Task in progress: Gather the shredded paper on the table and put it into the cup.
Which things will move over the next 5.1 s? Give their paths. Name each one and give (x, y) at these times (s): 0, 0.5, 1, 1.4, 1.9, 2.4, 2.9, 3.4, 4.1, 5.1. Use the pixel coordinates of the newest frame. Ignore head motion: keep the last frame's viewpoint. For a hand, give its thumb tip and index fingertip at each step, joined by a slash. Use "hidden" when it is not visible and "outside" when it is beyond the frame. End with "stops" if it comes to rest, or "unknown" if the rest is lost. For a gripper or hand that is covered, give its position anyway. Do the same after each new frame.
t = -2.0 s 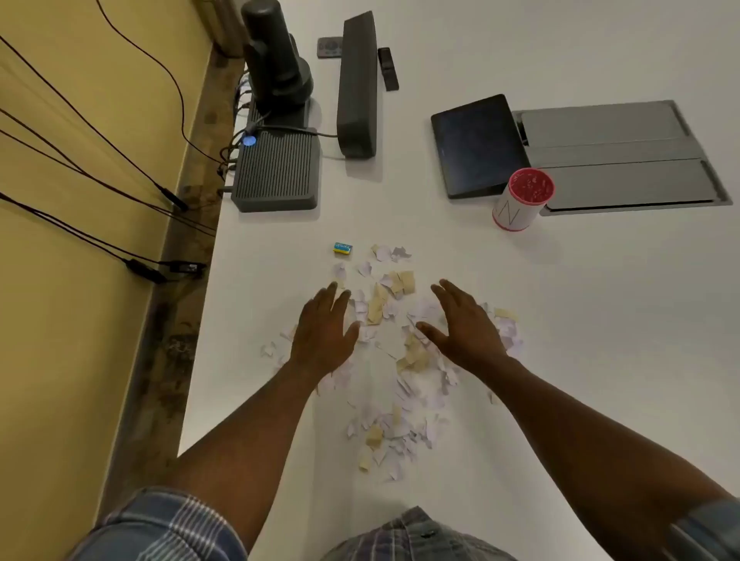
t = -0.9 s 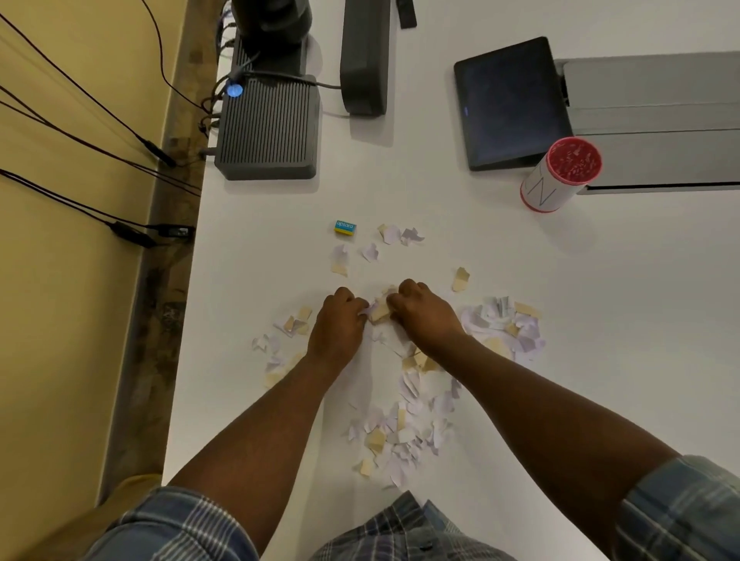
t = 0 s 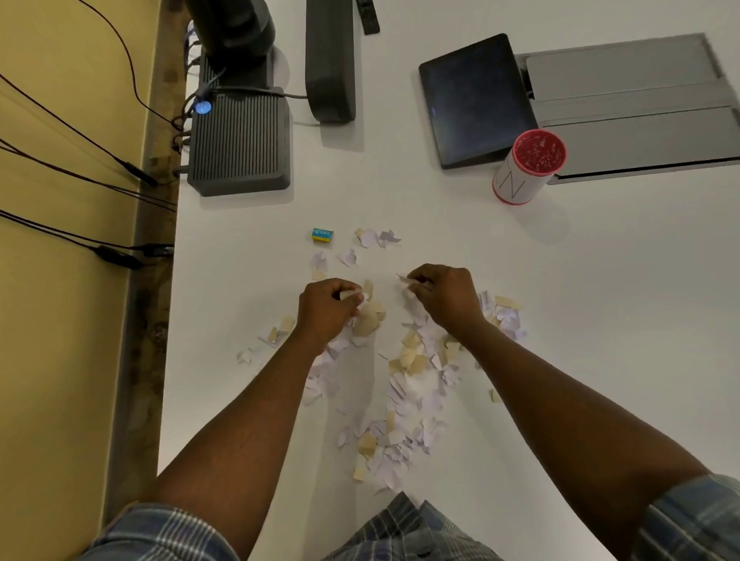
shredded paper scraps: (393, 341) (421, 348) (434, 348) (436, 350) (434, 352) (409, 359) (406, 356) (408, 355) (427, 352) (432, 351)
left hand: (359, 296)/(360, 292) (416, 237)/(417, 231) (487, 172)/(489, 167) (557, 129)/(558, 121) (505, 142)/(505, 138) (347, 304)/(332, 278) (391, 334)/(379, 296) (388, 327)/(384, 317) (429, 243)/(427, 241) (485, 206)/(481, 207)
right hand: (414, 284)/(412, 278) (531, 163)/(536, 158) (531, 145)/(541, 137) (583, 167)/(574, 171) (529, 230)/(524, 229) (478, 319)/(515, 293) (429, 336)/(447, 293) (460, 326)/(450, 323) (538, 199)/(542, 192) (599, 124)/(585, 130)

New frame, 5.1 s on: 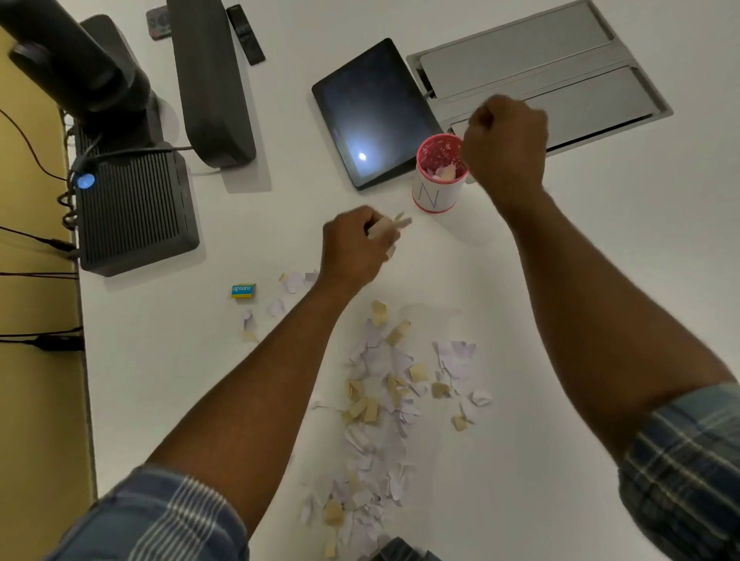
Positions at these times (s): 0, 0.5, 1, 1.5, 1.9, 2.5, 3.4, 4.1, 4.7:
shredded paper scraps: (376, 399) (380, 403) (371, 405) (352, 421) (350, 421) (335, 420) (333, 417) (342, 421) (348, 415)
left hand: (394, 232)/(390, 235) (453, 156)/(443, 142) (361, 218)/(358, 207) (219, 454)/(197, 435) (264, 445)/(208, 411) (321, 426)/(288, 383) (300, 408)/(301, 404) (322, 325)/(326, 320) (360, 303)/(363, 299)
right hand: (487, 123)/(478, 130) (482, 298)/(468, 289) (448, 305)/(445, 291) (449, 392)/(475, 349) (401, 407)/(422, 355) (366, 393)/(366, 355) (366, 391)/(359, 386) (427, 247)/(422, 246) (430, 146)/(447, 149)

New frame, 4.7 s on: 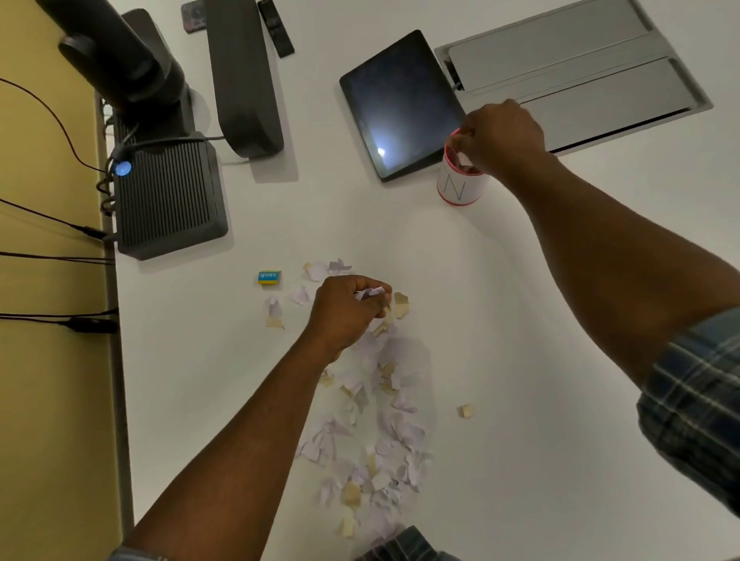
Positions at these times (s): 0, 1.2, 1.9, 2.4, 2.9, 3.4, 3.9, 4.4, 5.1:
shredded paper scraps: (370, 399) (381, 399) (380, 402) (362, 416) (349, 425) (341, 424) (336, 387) (337, 375) (338, 393)
small blue and yellow box: (268, 278) (268, 278) (268, 278) (268, 278) (268, 278) (268, 278) (268, 278) (289, 290) (307, 367)
left hand: (385, 291)/(388, 287) (491, 154)/(487, 120) (477, 153)/(476, 131) (325, 313)/(318, 293) (288, 471)/(247, 432) (315, 465)/(276, 421) (318, 365)/(276, 321) (310, 317)/(299, 287) (330, 423)/(281, 365)
right hand: (459, 136)/(475, 140) (420, 341)/(445, 301) (422, 341)/(443, 301) (422, 344)/(444, 301) (399, 508)/(390, 431) (381, 437)/(373, 389) (356, 340)/(370, 290) (313, 303)/(313, 285) (366, 376)/(389, 317)

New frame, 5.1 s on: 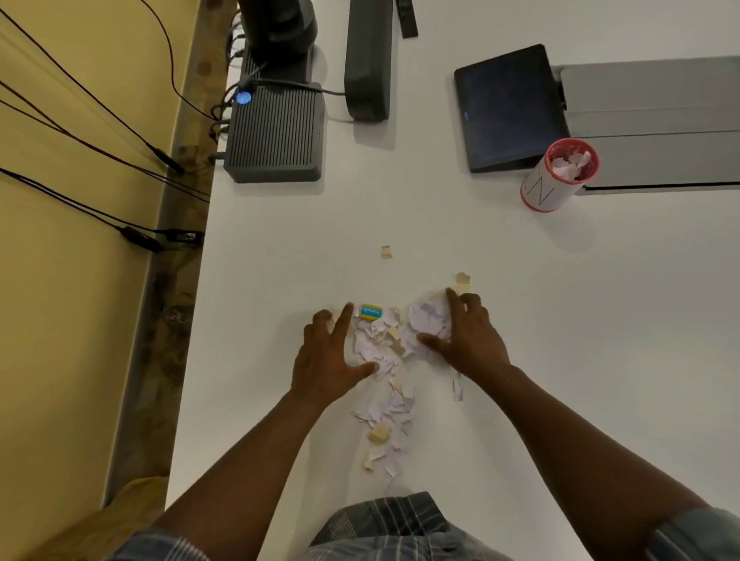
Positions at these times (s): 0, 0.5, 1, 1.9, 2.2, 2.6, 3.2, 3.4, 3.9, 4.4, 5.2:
shredded paper scraps: (393, 341) (394, 347) (422, 340) (416, 343) (418, 346) (420, 357) (438, 349) (433, 352) (435, 352) (423, 362) (423, 362)
left hand: (378, 366)/(347, 304) (380, 335)/(380, 338) (412, 292)/(403, 279) (417, 290)/(415, 275) (423, 289)/(419, 274) (483, 233)/(475, 219) (593, 161)/(588, 136) (582, 164)/(579, 150) (575, 170)/(602, 153) (544, 177)/(549, 149) (610, 191)/(557, 178)
right hand: (420, 336)/(451, 292) (417, 343)/(414, 340) (481, 290)/(475, 293) (570, 153)/(572, 146) (553, 158)/(573, 135) (619, 160)/(612, 151) (496, 288)/(518, 268) (496, 288)/(519, 270) (498, 289)/(520, 270) (475, 293)/(513, 261) (476, 293)/(512, 261)

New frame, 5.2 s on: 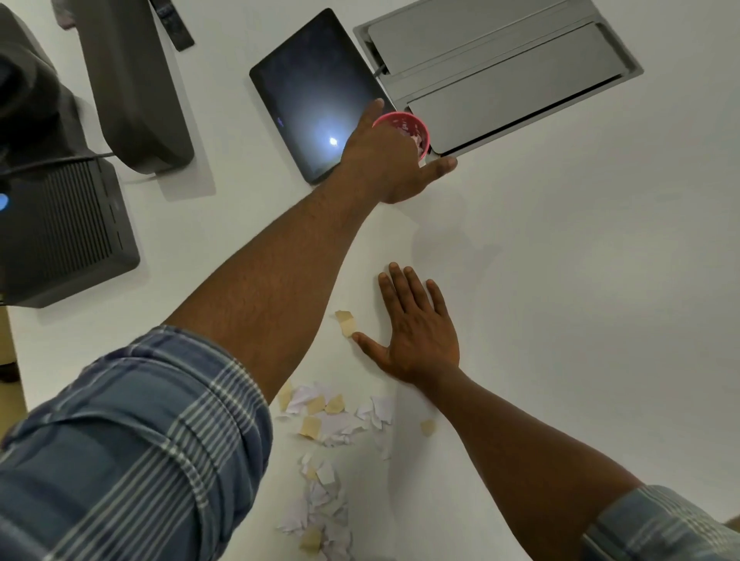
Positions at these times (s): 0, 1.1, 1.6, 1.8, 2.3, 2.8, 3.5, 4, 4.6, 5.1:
shredded paper scraps: (326, 440) (322, 459) (311, 448) (318, 453) (312, 461) (322, 474) (317, 438) (316, 431) (313, 429) (319, 428)
left hand: (446, 166)/(396, 163) (298, 385)/(310, 362) (258, 350)/(262, 312) (261, 403)/(267, 367) (262, 543)/(230, 509) outside/(278, 507) (282, 484)/(239, 437) (277, 473)/(276, 455) (290, 484)/(259, 437) (265, 475)/(265, 472)
right hand: (360, 329)/(388, 273) (354, 332)/(369, 281) (334, 394)/(321, 383) (386, 379)/(380, 362) (357, 473)/(363, 414) outside/(335, 476) (369, 446)/(404, 389) (342, 447)/(336, 423) (326, 443)/(344, 394) (348, 437)/(343, 434)

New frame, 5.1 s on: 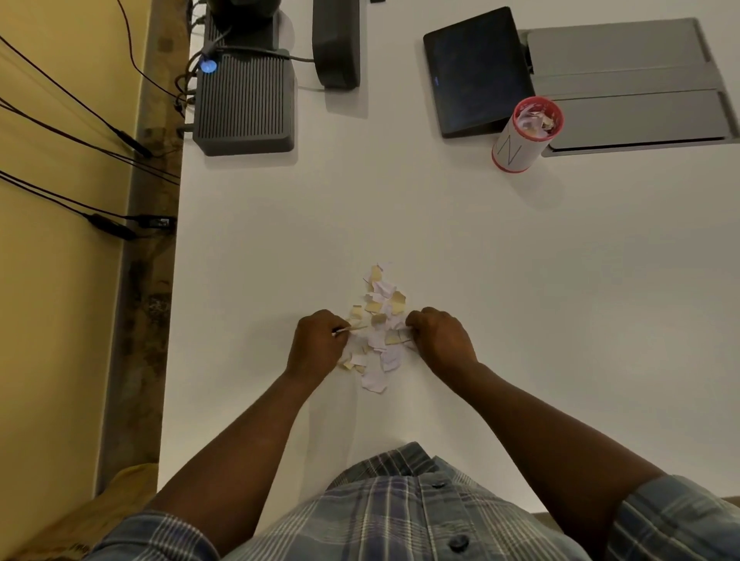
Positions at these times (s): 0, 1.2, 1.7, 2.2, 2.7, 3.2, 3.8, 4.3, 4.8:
left hand: (345, 331)/(344, 331) (503, 118)/(497, 120) (491, 115)/(484, 117) (546, 115)/(540, 105) (547, 114)/(552, 101) (545, 138)/(540, 129) (469, 134)/(480, 131) (354, 277)/(371, 254) (358, 307)/(356, 288)
right hand: (418, 326)/(412, 326) (565, 93)/(557, 101) (532, 125)/(543, 112) (582, 156)/(568, 148) (501, 235)/(491, 227) (487, 235)/(481, 229) (462, 250)/(451, 244) (413, 298)/(405, 275) (384, 298)/(375, 279)

